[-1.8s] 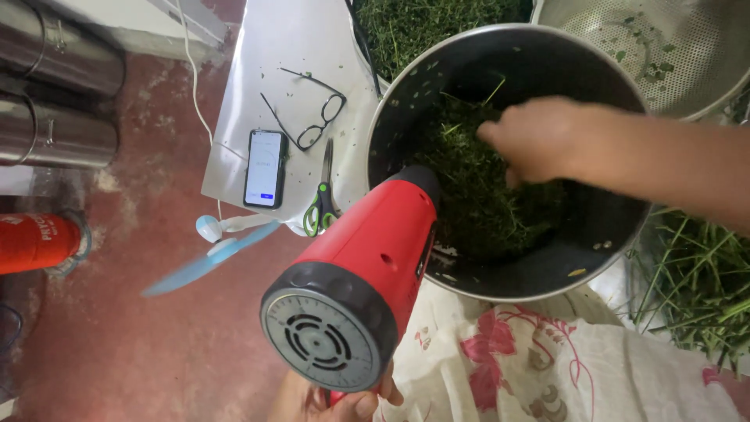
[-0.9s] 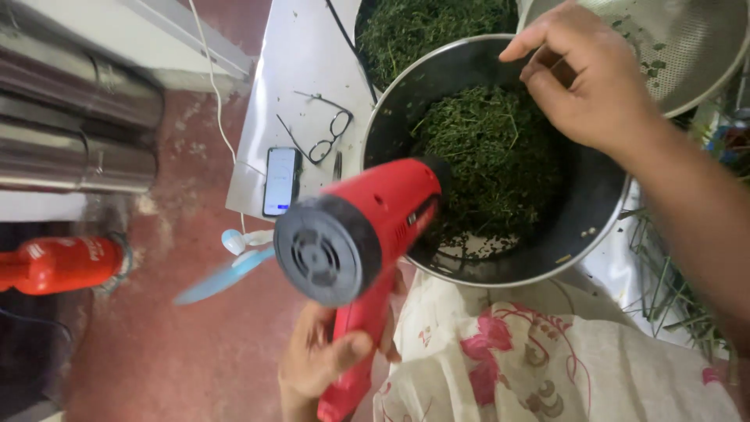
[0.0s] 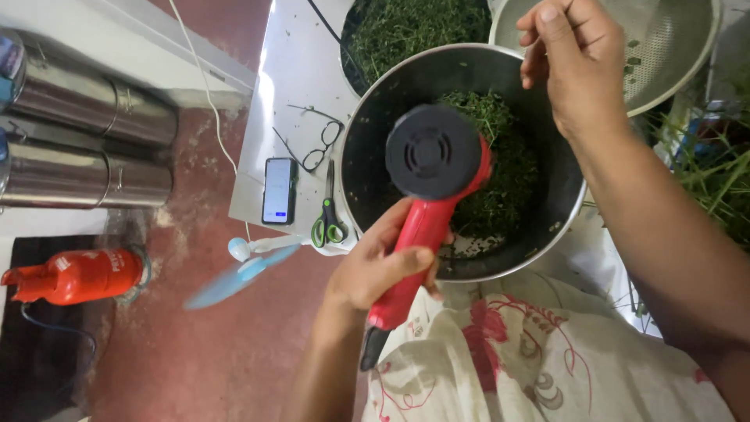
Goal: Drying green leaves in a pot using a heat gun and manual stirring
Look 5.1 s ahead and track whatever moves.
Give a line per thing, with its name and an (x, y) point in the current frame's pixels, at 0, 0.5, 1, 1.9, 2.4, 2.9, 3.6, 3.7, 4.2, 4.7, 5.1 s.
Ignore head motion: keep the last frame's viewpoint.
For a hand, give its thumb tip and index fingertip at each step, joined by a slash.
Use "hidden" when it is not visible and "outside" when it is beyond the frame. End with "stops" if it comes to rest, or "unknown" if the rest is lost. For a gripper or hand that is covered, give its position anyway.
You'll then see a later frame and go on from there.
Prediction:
red heat gun: (436, 188) (383, 237) (388, 173) (316, 181) (278, 196) (328, 183) (414, 130) (419, 134) (404, 134) (396, 135) (395, 133)
bunch of green leaves: (495, 164) (495, 164) (495, 164) (455, 175) (484, 179) (474, 186) stops
left hand: (429, 254)/(440, 207) (384, 300)/(396, 256) (382, 245)/(395, 198) (314, 253)/(340, 211) (276, 286)/(311, 223) (332, 269)/(355, 210) (430, 190)/(426, 155) (433, 193)/(424, 155) (419, 193)/(415, 153) (424, 189)/(414, 146) (421, 191)/(418, 158)
right hand: (547, 5)/(528, 26) (536, 11)/(518, 36) (519, 20)/(508, 43) (501, 182)/(452, 162) (511, 143)/(452, 112) (492, 73)/(489, 79) (551, 31)/(543, 42) (549, 32)/(539, 42) (550, 33)/(544, 42) (560, 23)/(551, 34) (557, 24)/(549, 34)

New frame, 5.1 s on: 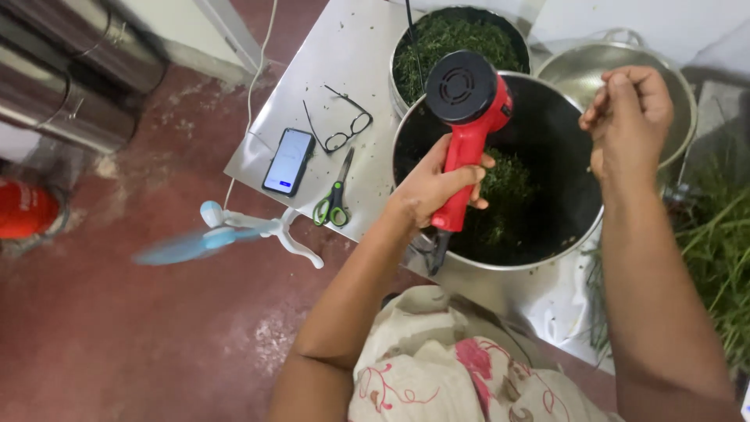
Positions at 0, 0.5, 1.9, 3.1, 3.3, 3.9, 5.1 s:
red heat gun: (471, 121) (474, 128) (472, 127) (460, 130) (460, 130) (460, 131) (473, 129)
bunch of green leaves: (502, 197) (502, 197) (502, 197) (493, 201) (484, 236) (489, 210) (508, 204)
left hand: (482, 176)/(478, 151) (485, 174)/(480, 151) (477, 177)/(480, 143) (465, 191)/(464, 156) (469, 190)/(466, 153) (469, 185)/(468, 155) (472, 174)/(474, 155)
right hand: (618, 80)/(610, 85) (606, 74)/(609, 71) (597, 88)/(592, 95) (468, 257)/(456, 249) (470, 237)/(477, 204) (518, 216)/(508, 195) (591, 113)/(587, 127)

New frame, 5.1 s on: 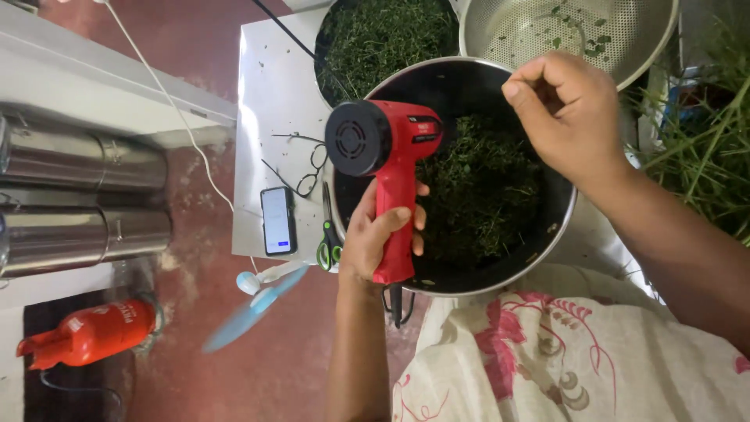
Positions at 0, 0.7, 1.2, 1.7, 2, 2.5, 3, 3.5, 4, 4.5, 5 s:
red heat gun: (393, 158) (422, 181) (420, 216) (360, 239) (380, 237) (293, 243) (269, 306) (211, 313) (194, 327) (206, 325) (202, 314)
bunch of green leaves: (478, 190) (478, 190) (478, 190) (478, 190) (478, 190) (478, 190) (451, 207) (449, 184) (447, 200) (453, 191) (462, 162)
left hand: (409, 209)/(409, 179) (427, 254)/(434, 212) (421, 293)/(438, 269) (383, 313)/(387, 284) (398, 326)/(404, 289) (358, 335)/(363, 253) (321, 361)/(339, 357) (300, 385)/(296, 341) (298, 410)/(292, 375) (298, 406)/(298, 379) (293, 398)/(292, 370)
right hand: (510, 81)/(513, 98) (540, 66)/(543, 84) (532, 71)/(535, 88) (531, 75)/(533, 92) (532, 74)/(532, 92) (515, 93)/(515, 110) (448, 193)/(421, 172) (456, 152)/(438, 156) (429, 148)/(395, 145) (502, 166)/(505, 173) (431, 221)/(417, 231)

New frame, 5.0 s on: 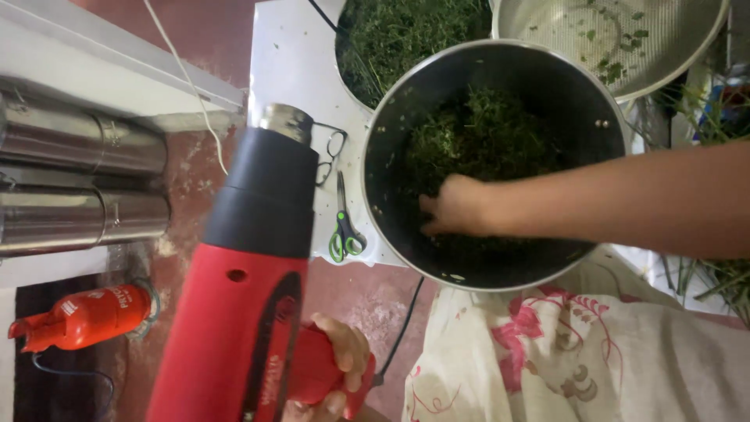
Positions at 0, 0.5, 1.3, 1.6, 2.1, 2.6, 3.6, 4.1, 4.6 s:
red heat gun: (246, 299) (233, 313) (265, 302) (277, 301) (262, 281) (361, 278) (435, 261) (426, 253) (406, 256)
bunch of green leaves: (483, 158) (484, 183) (496, 201) (499, 160) (487, 180) (506, 171) stops
left hand: (343, 391)/(339, 362) (332, 409)/(329, 377) (343, 391)/(333, 331) (355, 397)/(355, 366) (351, 383)/(350, 351) (385, 371)/(404, 309) (455, 340)/(466, 309) (452, 334)/(460, 303) (428, 332)/(428, 296)
right hand: (450, 217)/(435, 226) (505, 158)/(458, 161) (457, 174)/(446, 178) (480, 203)/(464, 198) (524, 126)/(453, 145) (505, 78)/(484, 73) (507, 82)/(489, 90) stops

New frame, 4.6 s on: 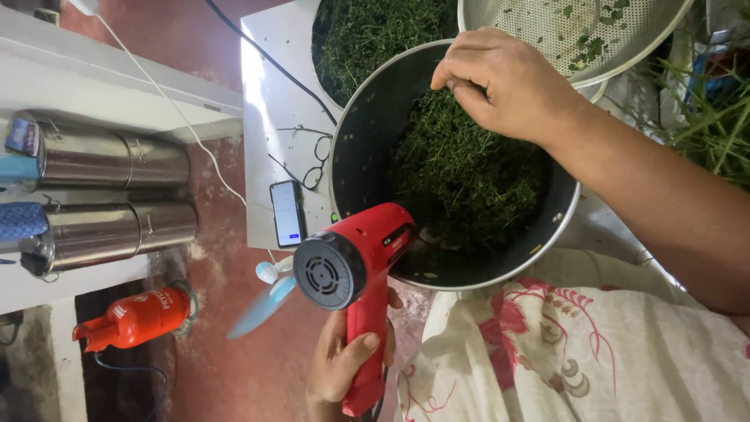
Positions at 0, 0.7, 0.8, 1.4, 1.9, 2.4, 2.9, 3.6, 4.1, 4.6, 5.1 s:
red heat gun: (361, 260) (418, 236) (416, 228) (417, 168) (415, 215) (364, 198) (363, 235) (366, 249) (358, 253) (363, 226) (337, 251)
left hand: (378, 332)/(388, 296) (425, 314)/(441, 285) (427, 308)/(440, 271) (432, 251)/(441, 201) (422, 287)/(435, 245) (384, 273)/(396, 240) (379, 308)/(386, 269) (361, 325)/(384, 279) (373, 311)/(377, 274) (383, 285)/(386, 249) (359, 324)/(363, 287)
right hand: (455, 79)/(437, 86) (452, 62)/(441, 59) (453, 56)/(443, 55) outside outside/(478, 4) outside/(476, 11) outside/(476, 12) (486, 5)/(467, 20) (471, 15)/(457, 24) (475, 12)/(458, 26) (441, 116)/(439, 115)

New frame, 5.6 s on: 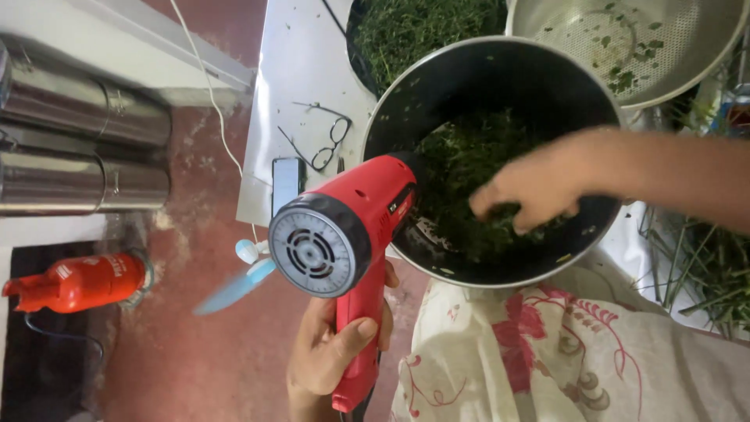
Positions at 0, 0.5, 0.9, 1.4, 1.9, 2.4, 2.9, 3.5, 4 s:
red heat gun: (349, 232) (336, 250) (338, 248) (333, 248) (321, 253) (338, 248) (345, 253) (336, 267) (352, 267)
bunch of green leaves: (475, 176) (487, 202) (511, 142) (497, 192) (496, 173) (504, 116) (475, 174) (468, 171) (465, 185)
left hand: (374, 321)/(386, 283) (351, 342)/(372, 301) (351, 343)/(375, 314) (349, 345)/(369, 331) (336, 350)/(358, 324) (348, 345)/(370, 332) (354, 350)/(366, 352) (348, 370)/(365, 316) (357, 357)/(370, 309)
right hand: (520, 223)/(478, 215) (504, 199)/(464, 182) (546, 149)/(484, 92) (477, 155)/(439, 135) (513, 149)/(481, 122) (520, 118)/(520, 60) (524, 117)/(520, 85) (454, 158)/(438, 136) (491, 184)/(482, 159)

